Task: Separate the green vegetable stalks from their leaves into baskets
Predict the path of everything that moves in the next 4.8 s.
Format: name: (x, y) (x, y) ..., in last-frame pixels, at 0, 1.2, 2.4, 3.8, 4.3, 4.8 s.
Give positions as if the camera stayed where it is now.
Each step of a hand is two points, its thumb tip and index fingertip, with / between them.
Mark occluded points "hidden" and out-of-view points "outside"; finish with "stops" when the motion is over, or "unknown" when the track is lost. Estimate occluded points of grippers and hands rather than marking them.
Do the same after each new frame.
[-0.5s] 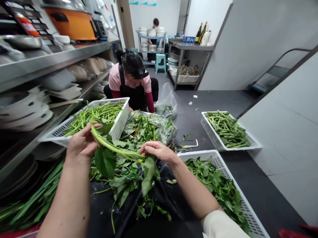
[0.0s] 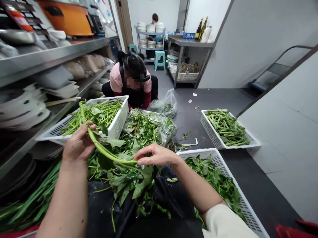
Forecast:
long green vegetable stalk: (103, 151) (61, 143) (123, 146) (139, 151) hidden hidden
left hand: (87, 126)/(91, 123) (114, 139)/(113, 141) (145, 162)/(145, 167) (103, 157)/(100, 158) (105, 165)/(106, 166) (105, 163)/(105, 159)
right hand: (137, 164)/(134, 163) (175, 137)/(179, 142) (147, 157)/(153, 166) (155, 172)/(163, 182) (134, 123)/(133, 126) (145, 136)/(145, 137)

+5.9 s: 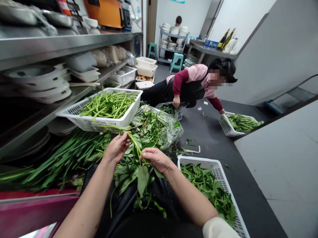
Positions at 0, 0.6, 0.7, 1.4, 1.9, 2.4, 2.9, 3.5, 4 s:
long green vegetable stalk: (132, 138) (115, 139) (110, 137) (149, 150) (143, 144) (146, 153) (141, 162) (143, 157) (141, 156)
left hand: (130, 133)/(129, 132) (127, 142)/(126, 141) (124, 140)/(124, 140) (152, 149)/(150, 152) (150, 158)/(148, 159) (141, 174)/(139, 169) (138, 170)/(137, 170) (138, 177)/(134, 177) (136, 169)/(136, 171)
right hand: (141, 155)/(141, 158) (157, 140)/(159, 145) (157, 139)/(158, 144) (149, 166)/(149, 171) (189, 171)/(191, 168) (146, 158)/(150, 160) (135, 171)/(143, 173) (152, 142)/(154, 146) (151, 139)/(153, 148)

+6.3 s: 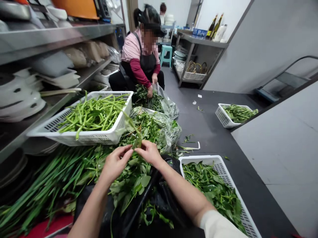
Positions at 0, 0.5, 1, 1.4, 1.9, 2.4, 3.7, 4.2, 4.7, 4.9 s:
long green vegetable stalk: (135, 130) (119, 166) (121, 173) (70, 160) (64, 159) (119, 153) (150, 171) (138, 168) (151, 164) (141, 161)
left hand: (132, 150)/(132, 148) (107, 139)/(107, 145) unknown
right hand: (136, 148)/(138, 148) (163, 158)/(160, 161) (141, 184)/(139, 187) (150, 160)/(153, 164) (132, 180)/(138, 181) (196, 170)/(199, 175) (147, 191)/(153, 195) (145, 189)/(150, 199) (155, 183)/(160, 191) (148, 185)/(150, 189)

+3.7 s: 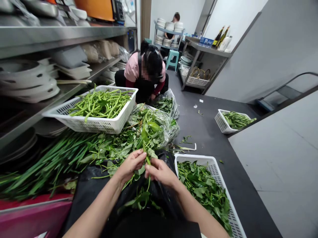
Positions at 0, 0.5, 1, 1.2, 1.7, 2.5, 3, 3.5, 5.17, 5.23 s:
long green vegetable stalk: (146, 152) (136, 149) (148, 147) (139, 144) (111, 122) hidden hidden hidden hidden hidden
long green vegetable stalk: hidden hidden hidden hidden hidden (144, 125) (135, 130) (107, 121) (117, 134) (119, 134)
leafy green sprig: hidden hidden hidden hidden hidden hidden hidden hidden (175, 162) (186, 174)
left hand: (148, 153)/(143, 158) (133, 136)/(129, 142) (132, 155)/(128, 149) (143, 150)/(146, 152) (119, 128)/(117, 134) (127, 130)/(127, 129) (134, 139)/(132, 140) (103, 111)/(104, 113) (130, 137)/(127, 139) (133, 139)/(130, 140)
right hand: (142, 167)/(147, 172) (140, 165)/(144, 175) (149, 162)/(154, 171) (143, 164)/(145, 169) (131, 174)/(133, 183) (135, 131)/(140, 129) (130, 149)/(131, 144) (159, 140)/(158, 142) (187, 144)/(187, 150) (188, 149)/(190, 154)

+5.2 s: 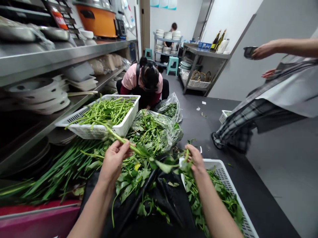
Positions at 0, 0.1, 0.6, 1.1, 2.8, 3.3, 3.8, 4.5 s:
long green vegetable stalk: (121, 139) (122, 139) (147, 148) (136, 154) (99, 130) hidden hidden hidden
thin leafy green stalk: hidden hidden (103, 156) (103, 156) (103, 156) (104, 160) (122, 150) (124, 156)
leafy green sprig: (178, 165) (190, 177) hidden hidden hidden hidden hidden hidden
left hand: (133, 142)/(130, 144) (135, 144)/(133, 145) (150, 167)/(150, 156) (141, 160)/(143, 152) (101, 133)/(99, 132) (112, 162)/(115, 163) (107, 156)/(106, 157) (114, 163)/(116, 164)
right hand: (189, 147)/(189, 153) (191, 152)/(193, 157) (144, 161)/(147, 166) (138, 171)/(141, 173) (129, 149)/(134, 150) (144, 146)/(142, 147) (143, 143)/(141, 145) (139, 152)/(140, 154)

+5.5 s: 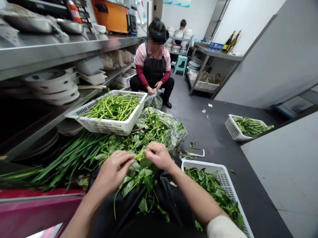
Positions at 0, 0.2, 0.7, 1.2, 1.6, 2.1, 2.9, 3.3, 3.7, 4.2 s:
thin leafy green stalk: (138, 156) (134, 157) (146, 156) (135, 158) (132, 157) (93, 81) hidden hidden hidden hidden
long green vegetable stalk: hidden hidden hidden hidden hidden hidden (159, 134) (140, 140) (142, 157) (144, 150)
left hand: (132, 160)/(136, 161) (135, 159)/(135, 158) (151, 161)/(146, 161) (139, 151)/(137, 152) (134, 147)/(132, 145) (99, 89)/(96, 86) (140, 135)/(141, 134) (146, 135)/(144, 137) (137, 131)/(140, 131) (137, 130)/(139, 130)
right hand: (150, 148)/(152, 153) (190, 142)/(191, 147) (148, 157)/(146, 157) (140, 170)/(140, 172) (129, 182)/(135, 181) (131, 172)/(131, 156) (154, 135)/(154, 138) (142, 153)/(145, 155) (157, 159)/(156, 163) (156, 168)/(157, 173)

